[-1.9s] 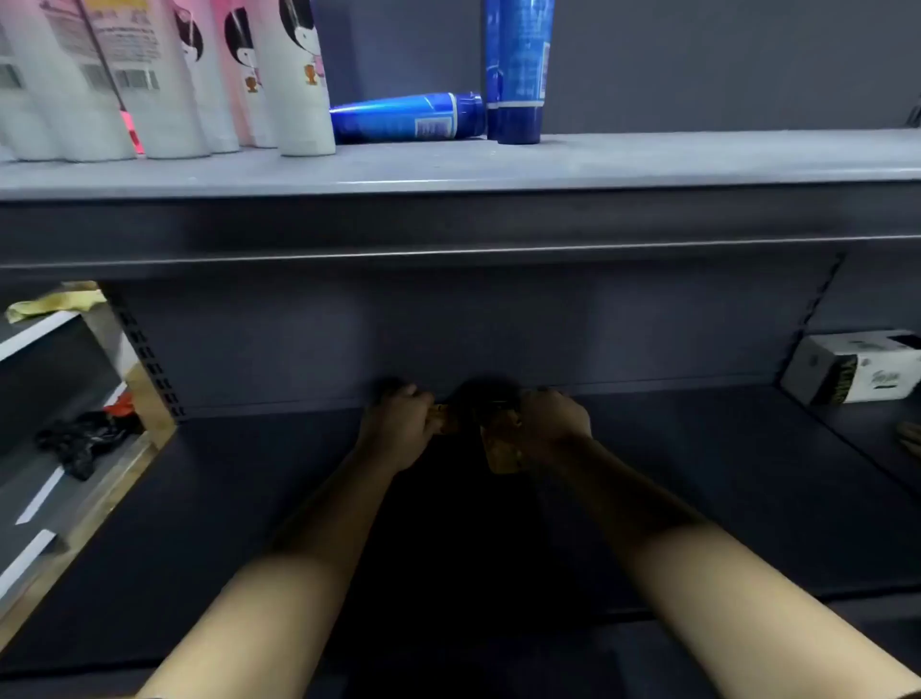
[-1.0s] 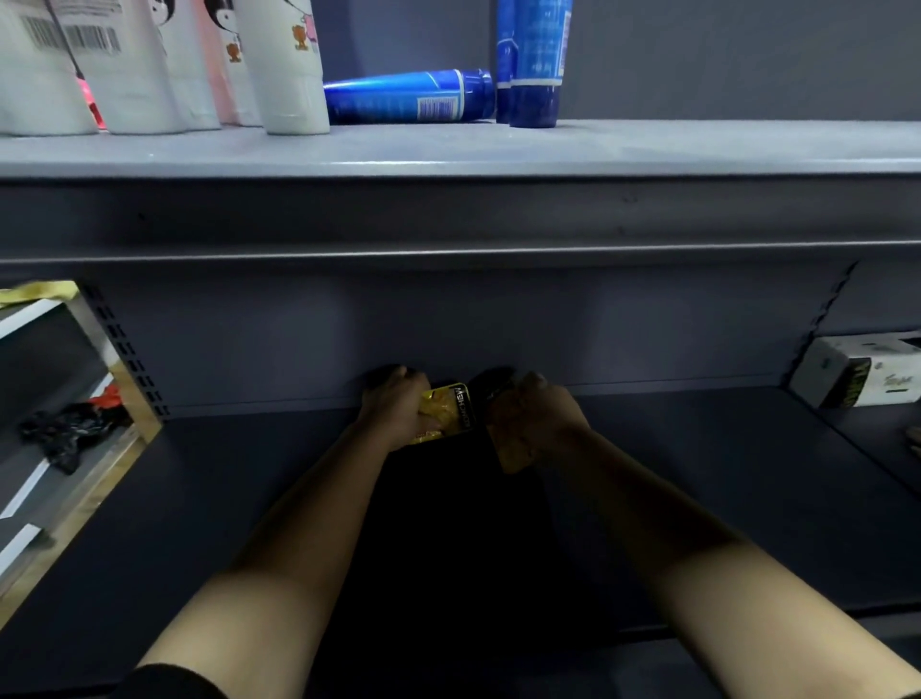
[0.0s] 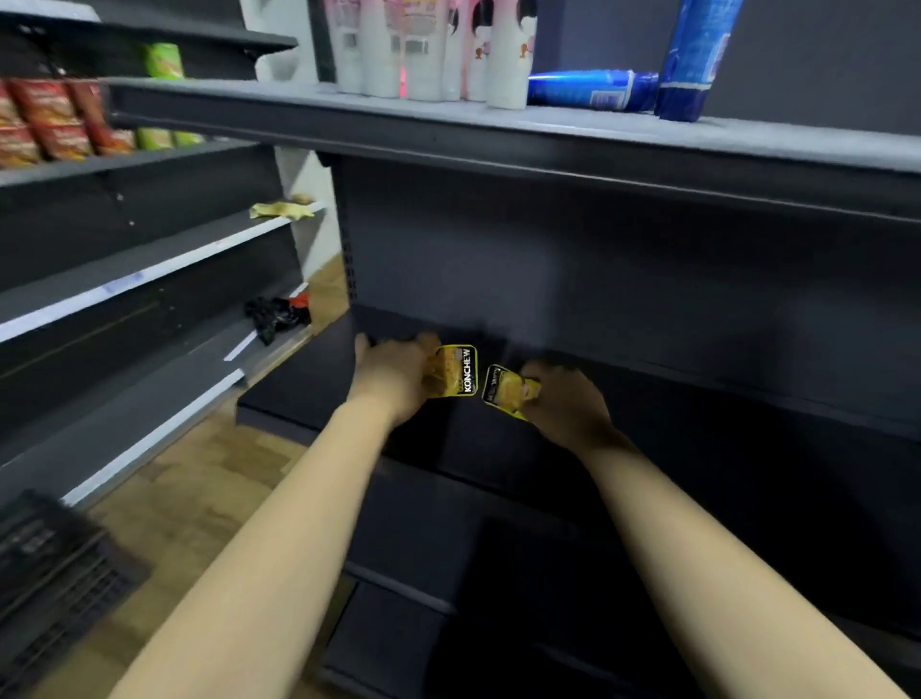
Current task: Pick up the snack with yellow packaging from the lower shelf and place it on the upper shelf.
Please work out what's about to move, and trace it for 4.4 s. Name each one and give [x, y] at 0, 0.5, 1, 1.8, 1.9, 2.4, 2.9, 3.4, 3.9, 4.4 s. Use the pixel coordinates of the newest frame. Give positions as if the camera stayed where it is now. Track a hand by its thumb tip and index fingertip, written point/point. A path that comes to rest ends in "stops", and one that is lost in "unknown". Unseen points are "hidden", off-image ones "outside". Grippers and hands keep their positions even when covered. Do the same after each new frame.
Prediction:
yellow snack packet: [514, 392] [109, 531] hidden hidden hidden hidden hidden hidden hidden hidden
yellow snack packet: [448, 372] [97, 522] hidden hidden hidden hidden hidden hidden hidden hidden
left hand: [432, 377]/[431, 348] [68, 532]/[42, 526] unknown
right hand: [526, 400]/[518, 386] [243, 487]/[237, 464] outside unknown

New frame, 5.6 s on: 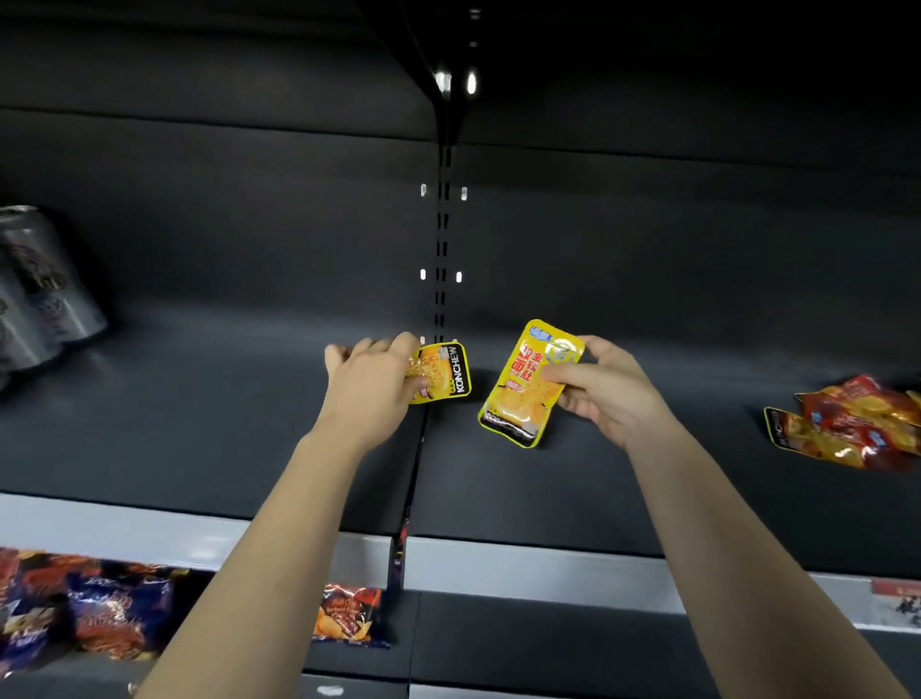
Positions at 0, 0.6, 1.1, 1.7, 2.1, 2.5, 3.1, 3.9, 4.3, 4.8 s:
yellow snack packet: [530, 383] [471, 384] [463, 376] [453, 365] stops
yellow snack packet: [436, 373] [385, 364] [386, 366] [403, 359] [439, 394] [451, 361] [484, 396] [458, 409] [453, 420] [452, 423]
left hand: [424, 368]/[411, 347] [375, 357]/[361, 341] [376, 359]/[366, 343] [398, 361]/[388, 339] [449, 405]/[447, 369] [430, 356]/[410, 309] [413, 399]/[412, 369] [406, 398]/[401, 380] stops
right hand: [538, 377]/[548, 352] [481, 381]/[473, 363] [473, 374]/[471, 357] [483, 339]/[481, 354] [443, 382]/[441, 356] [461, 376]/[472, 344] [484, 372]/[496, 364] [460, 388]/[474, 379] [458, 397]/[471, 387] [453, 405]/[477, 389]

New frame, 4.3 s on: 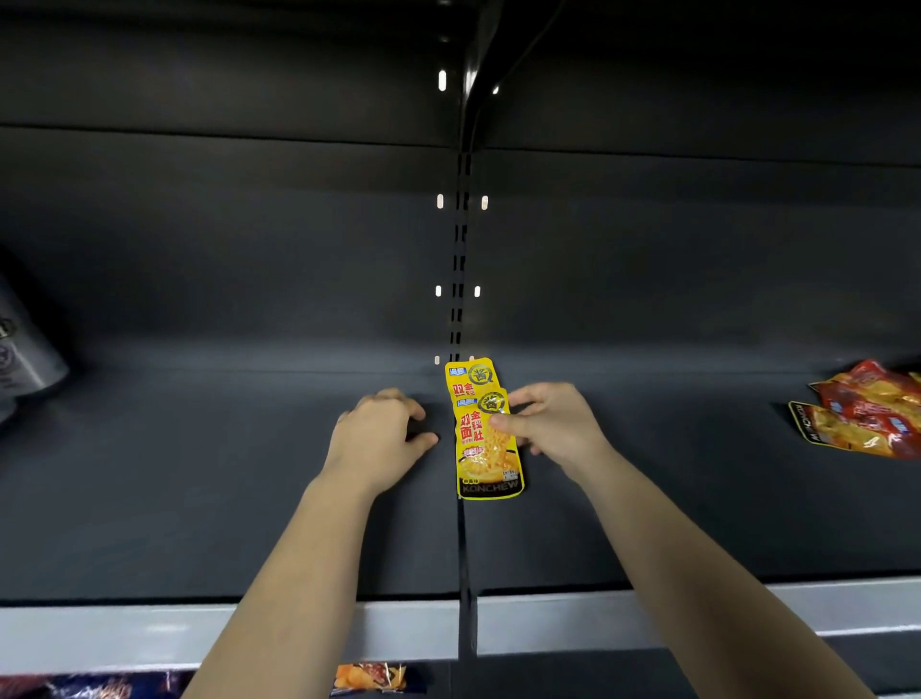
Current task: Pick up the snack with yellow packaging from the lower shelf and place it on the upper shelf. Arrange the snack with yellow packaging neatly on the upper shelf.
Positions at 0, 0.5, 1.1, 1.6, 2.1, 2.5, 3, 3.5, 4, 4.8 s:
yellow snack packet: [486, 447] [483, 449] [486, 451] [462, 446] stops
left hand: [434, 428]/[422, 408] [434, 429]/[422, 409] [435, 429]/[423, 407] [442, 414]/[431, 391] [677, 403]/[671, 366] [907, 418]/[895, 390] outside outside outside outside
right hand: [491, 422]/[501, 409] [485, 430]/[505, 409] [489, 429]/[506, 398] [505, 408]/[511, 392] [684, 403]/[673, 391] [905, 410]/[881, 397] outside outside outside outside

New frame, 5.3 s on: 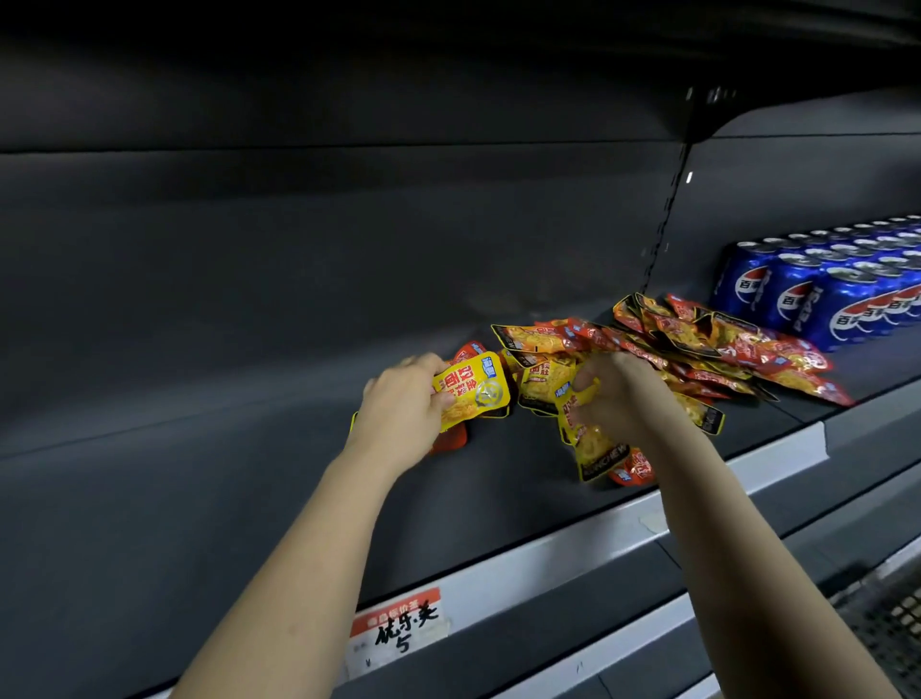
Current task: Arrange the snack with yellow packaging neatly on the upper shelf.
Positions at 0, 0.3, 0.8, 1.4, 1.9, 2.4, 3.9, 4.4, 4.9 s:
yellow snack packet: [466, 391] [369, 393] outside outside outside outside outside outside outside
yellow snack packet: [591, 432] [478, 392] [150, 500] outside outside outside outside outside outside
left hand: [450, 387]/[445, 369] [366, 389]/[353, 386] outside outside outside outside outside outside outside
right hand: [574, 415]/[577, 386] [460, 383]/[466, 360] [163, 475]/[138, 460] outside outside outside outside outside outside

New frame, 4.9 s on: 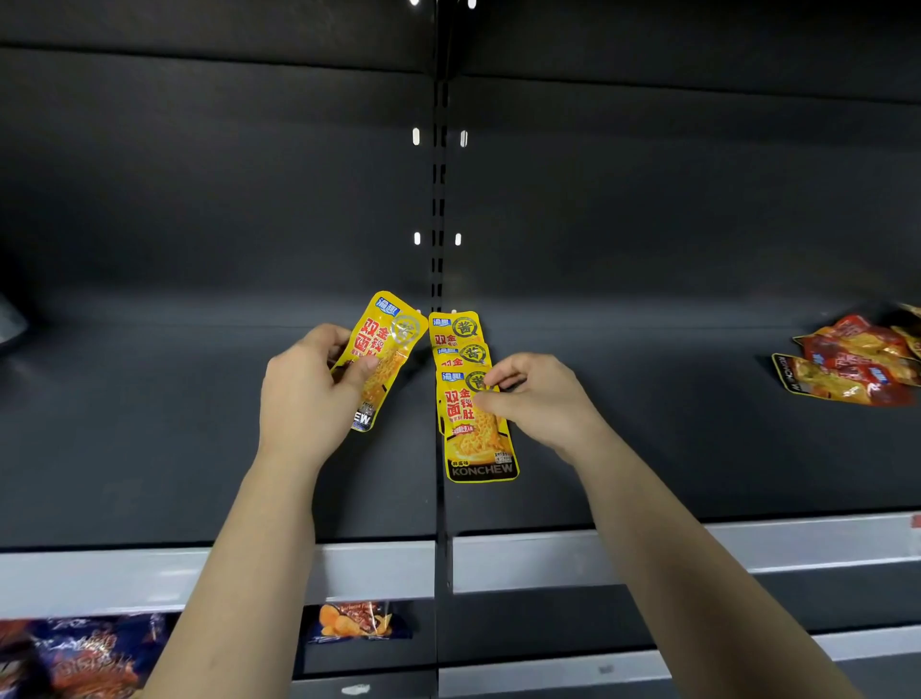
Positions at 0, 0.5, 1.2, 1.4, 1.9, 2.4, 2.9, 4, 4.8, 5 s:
yellow snack packet: [378, 357] [433, 396] [483, 460] stops
yellow snack packet: [476, 425] [480, 395] stops
left hand: [370, 354]/[362, 345] [432, 401]/[422, 398] [491, 465]/[476, 444] [492, 467]/[469, 451] [489, 477]/[457, 386] [818, 436]/[825, 377] outside outside outside outside
right hand: [473, 394]/[482, 382] [531, 385]/[535, 377] [600, 418]/[602, 411] [606, 429]/[605, 420] [609, 429]/[604, 419] [875, 412]/[861, 395] outside outside outside outside

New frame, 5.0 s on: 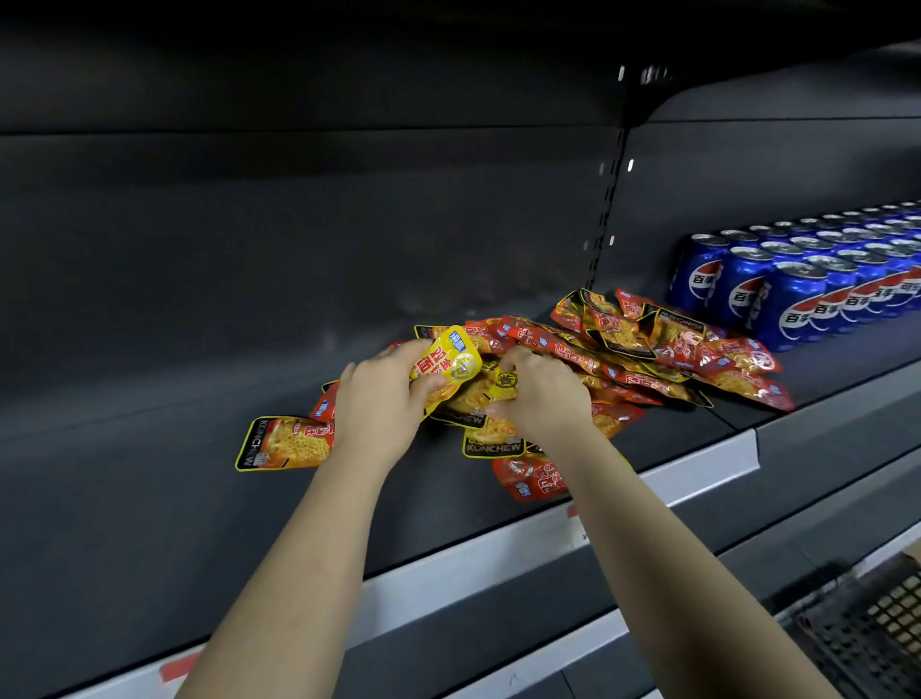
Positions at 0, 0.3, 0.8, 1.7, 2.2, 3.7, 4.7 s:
yellow snack packet: [445, 368] [440, 370] [321, 391] outside outside outside outside
yellow snack packet: [495, 421] [518, 414] [415, 420] outside outside outside outside
left hand: [442, 368]/[427, 332] [436, 372]/[425, 341] [311, 391]/[312, 362] outside outside outside outside
right hand: [483, 408]/[506, 368] [509, 396]/[512, 371] [412, 400]/[395, 383] outside outside outside outside

